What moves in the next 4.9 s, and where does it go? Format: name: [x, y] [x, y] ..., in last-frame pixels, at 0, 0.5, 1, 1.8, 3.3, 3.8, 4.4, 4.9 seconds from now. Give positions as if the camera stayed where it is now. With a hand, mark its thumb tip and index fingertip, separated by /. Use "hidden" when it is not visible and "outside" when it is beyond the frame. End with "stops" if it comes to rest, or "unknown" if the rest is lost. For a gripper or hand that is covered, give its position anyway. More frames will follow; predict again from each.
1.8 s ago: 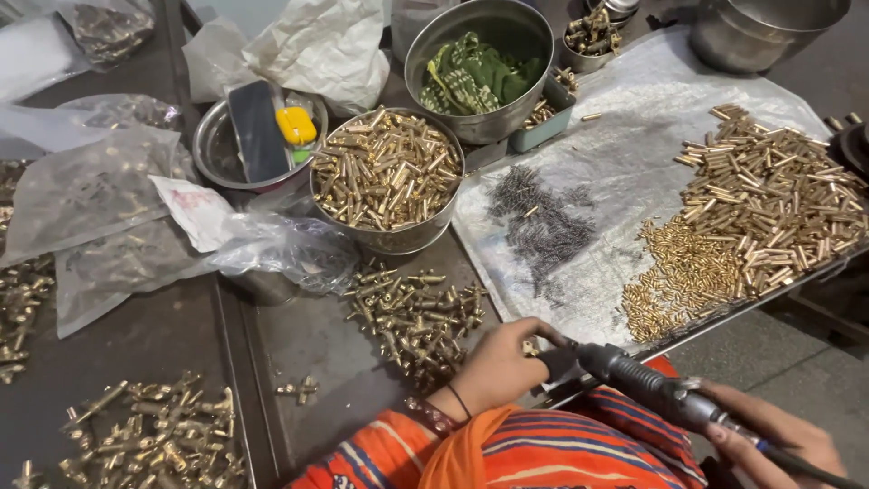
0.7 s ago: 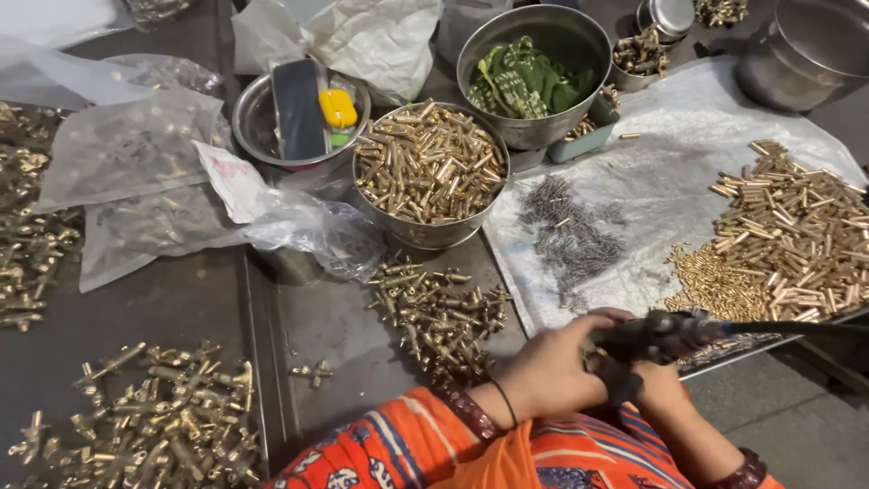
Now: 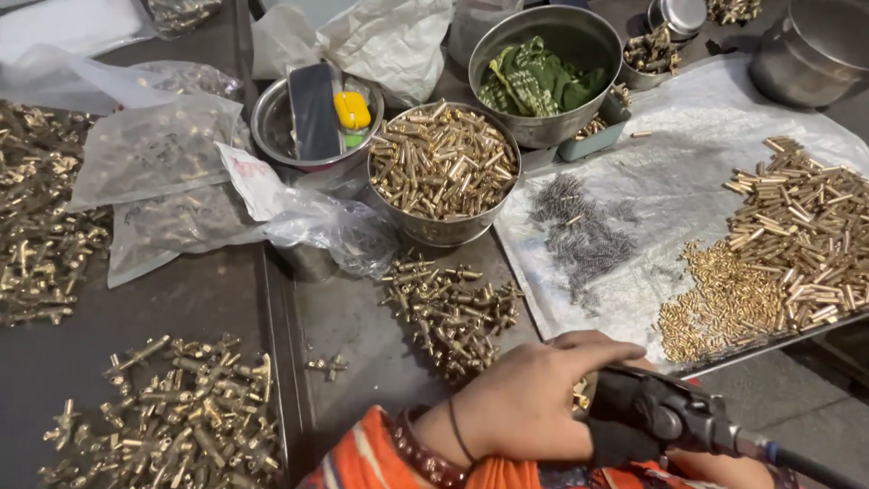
grey handheld rotary grinder: [654, 405] [646, 391] [707, 396] [682, 417] [601, 460] [637, 434] [637, 407] [649, 398]
brass valve fitting: [581, 395] [580, 387] [536, 380] [477, 370] [487, 390] [334, 341] [198, 296] [198, 296]
brass valve fitting: hidden hidden hidden hidden hidden hidden [423, 272] [480, 347]
left hand: [622, 438]/[633, 352] [646, 444]/[633, 364] [502, 339]/[529, 318] [477, 321]/[528, 340] [503, 337]/[536, 360] [339, 323]/[332, 293] [422, 289]/[432, 269] [483, 310]/[504, 340]
right hand: [610, 426]/[596, 387] [585, 424]/[565, 402] [621, 413]/[635, 352] [616, 439]/[619, 370] outside/[576, 483] [620, 436]/[593, 413] [623, 412]/[601, 389] [589, 413]/[597, 364]

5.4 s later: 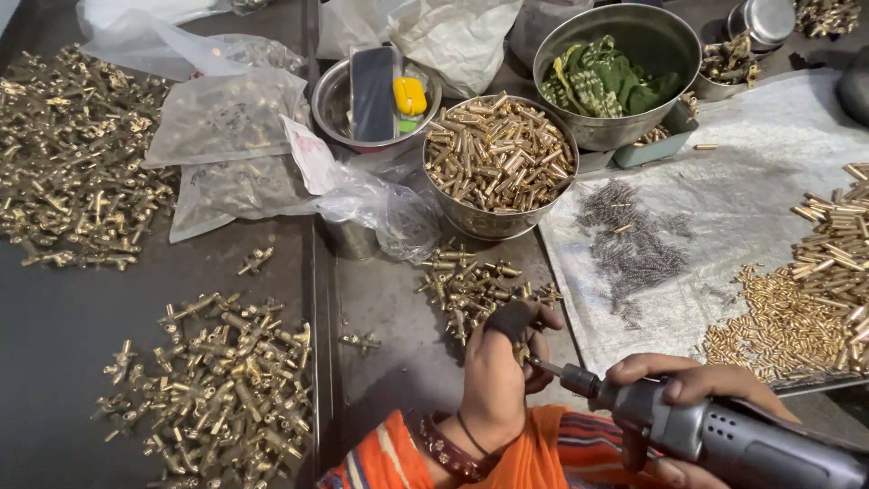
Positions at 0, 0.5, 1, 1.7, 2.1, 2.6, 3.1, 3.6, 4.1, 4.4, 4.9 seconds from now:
grey handheld rotary grinder: [720, 435] [724, 420] [689, 392] [668, 379] [673, 386] [683, 408] [689, 387] [683, 401] [675, 418] [660, 438] [596, 453]
brass valve fitting: hidden hidden hidden [423, 297] [494, 335] [489, 349] [492, 358] [470, 359] [480, 359] [483, 361] [493, 364]
left hand: [515, 302]/[553, 330] [512, 317]/[543, 325] [330, 299]/[323, 277] [411, 270]/[420, 276] [494, 299]/[515, 326] [473, 301]/[511, 327] [471, 321]/[500, 322] [456, 317]/[488, 328] [470, 314]/[504, 332] [472, 316]/[505, 330] [487, 323]/[514, 338]
right hand: [646, 445]/[668, 385] [664, 441]/[667, 371] [626, 406]/[634, 356] [605, 398]/[612, 344] [605, 409]/[612, 347] [615, 438]/[624, 376] [639, 413]/[628, 346] [618, 430]/[615, 365] [608, 442]/[608, 378] [596, 451]/[601, 391] [580, 484]/[559, 455]

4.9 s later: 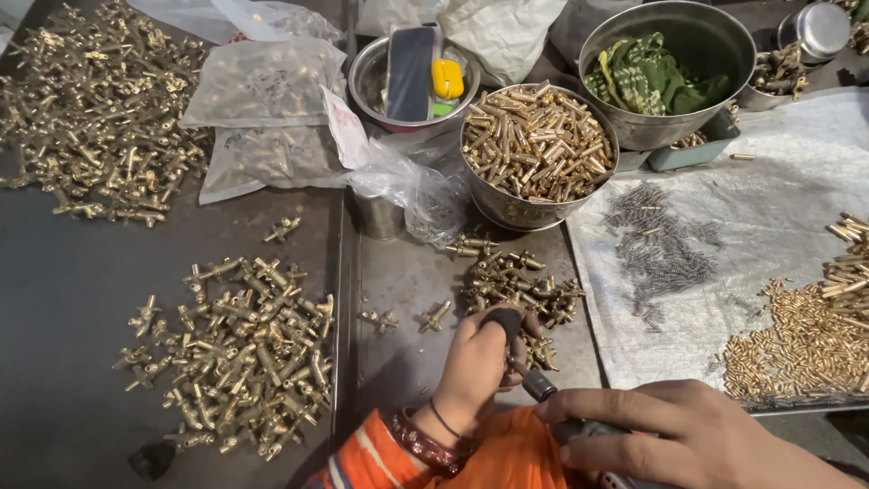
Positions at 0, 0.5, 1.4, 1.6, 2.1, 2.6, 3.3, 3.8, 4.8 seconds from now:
grey handheld rotary grinder: [618, 451] [656, 444] [670, 375] [668, 395] [646, 419] [634, 430] [636, 438] [670, 416] [665, 414]
brass valve fitting: [509, 356] [499, 341] [486, 317] [487, 322] [489, 329] [490, 335] [493, 338] [491, 328] [489, 328]
left hand: [506, 315]/[533, 332] [497, 302]/[526, 323] [482, 283]/[510, 299] [483, 287]/[513, 304] [484, 290]/[514, 306] [489, 295]/[516, 314] [495, 297]/[524, 319] [483, 286]/[520, 309] [469, 285]/[503, 290]
right hand: [598, 480]/[579, 448] [610, 454]/[595, 412] [619, 405]/[614, 337] [598, 412]/[605, 351] [576, 436]/[592, 380] [572, 442]/[586, 392] [606, 437]/[578, 406] [599, 435]/[607, 380] [588, 429]/[601, 368]

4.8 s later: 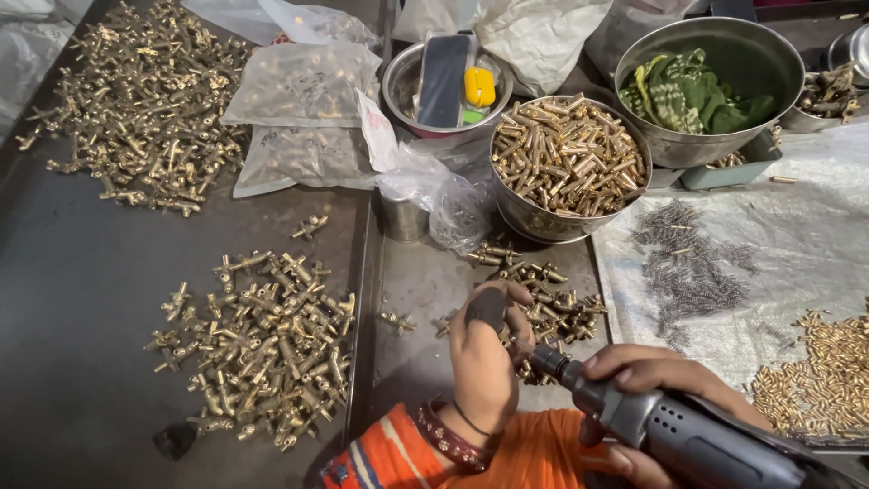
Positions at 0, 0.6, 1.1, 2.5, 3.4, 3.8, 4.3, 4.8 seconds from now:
grey handheld rotary grinder: [686, 435] [686, 426] [705, 408] [683, 414] [700, 370] [698, 368] [700, 372] [645, 418]
brass valve fitting: [444, 326] [444, 326] [444, 326] [497, 347] [502, 366] [504, 374] [506, 370] hidden
left hand: [490, 291]/[523, 299] [494, 291]/[529, 303] [355, 296]/[345, 274] [499, 314]/[512, 333] [495, 318]/[533, 333] [495, 332]/[529, 333] [498, 344]/[528, 332] [410, 271]/[409, 249]
right hand: [604, 444]/[621, 383] [605, 432]/[619, 372] [632, 411]/[646, 356] [613, 434]/[615, 373] [675, 382]/[639, 336] [671, 371]/[631, 335] [666, 382]/[623, 335] [570, 443]/[567, 385]

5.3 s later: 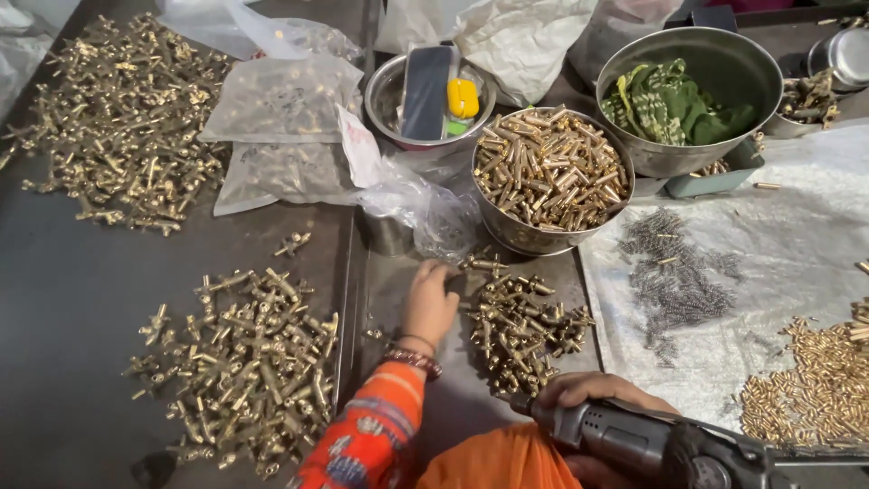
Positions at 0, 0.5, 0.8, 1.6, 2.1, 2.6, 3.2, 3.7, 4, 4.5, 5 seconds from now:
grey handheld rotary grinder: [631, 437] [645, 394] [662, 415] outside outside [649, 488] [645, 452] [654, 422] [671, 432] [705, 432] [676, 474]
brass valve fitting: [455, 269] [480, 356] [479, 364] [484, 393] [483, 398] hidden hidden hidden hidden hidden hidden
brass valve fitting: hidden [483, 266] [483, 266] [483, 266] [483, 266] [483, 266] [483, 307] [483, 342] [498, 356] [491, 365] [494, 374]
left hand: [450, 291]/[453, 273] [481, 322]/[494, 327] [484, 329]/[507, 360] [500, 359]/[524, 383] [500, 361]/[522, 392] [374, 331]/[372, 336] [489, 269]/[492, 268] [484, 305]/[491, 310] [503, 321]/[518, 349] [487, 318]/[519, 350] [486, 330]/[515, 342]
right hand: [566, 459]/[566, 400] [581, 419]/[585, 359] [603, 443]/[601, 379] outside outside [633, 487]/[598, 459] [620, 447]/[599, 420] [586, 446]/[593, 387] [601, 447]/[610, 388] [637, 457]/[638, 388] [601, 482]/[618, 421]

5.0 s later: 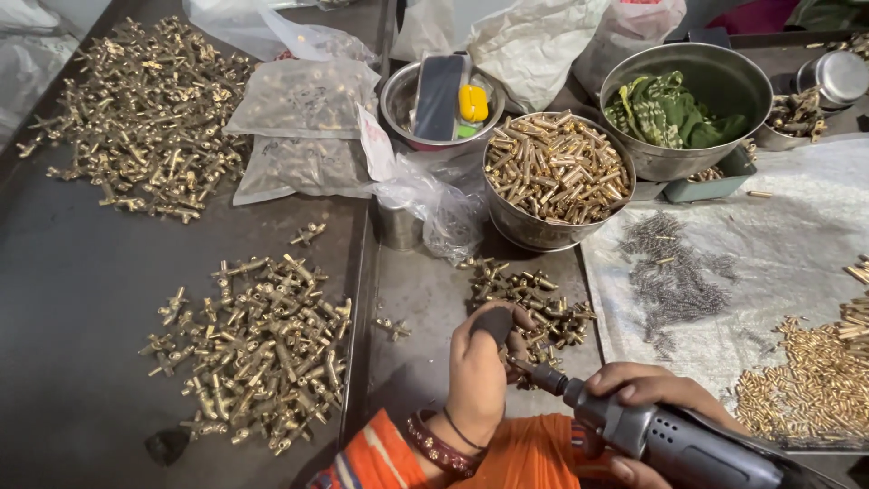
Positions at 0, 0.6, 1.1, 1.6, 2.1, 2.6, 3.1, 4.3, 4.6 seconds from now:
grey handheld rotary grinder: [682, 443] [675, 429] [645, 430] [657, 415] [671, 415] [680, 451] [678, 462] [658, 451] [652, 452]
brass valve fitting: [505, 353] [515, 350] [333, 258] stops
brass valve fitting: hidden hidden hidden [451, 287] [497, 349] [507, 358] [508, 360] hidden hidden
left hand: [497, 314]/[524, 325] [486, 327]/[507, 334] [471, 276]/[478, 249] [451, 304]/[460, 282] [499, 315]/[518, 341] [505, 324]/[528, 348] [503, 323]/[527, 345] [361, 278]/[355, 270] [493, 291]/[485, 280]
right hand: [609, 454]/[626, 395] [602, 437]/[614, 386] [590, 443]/[599, 390] [598, 432]/[607, 378] [605, 433]/[611, 377] [618, 458]/[625, 399] [608, 468]/[619, 416] [600, 464]/[607, 411] [614, 464]/[607, 415]

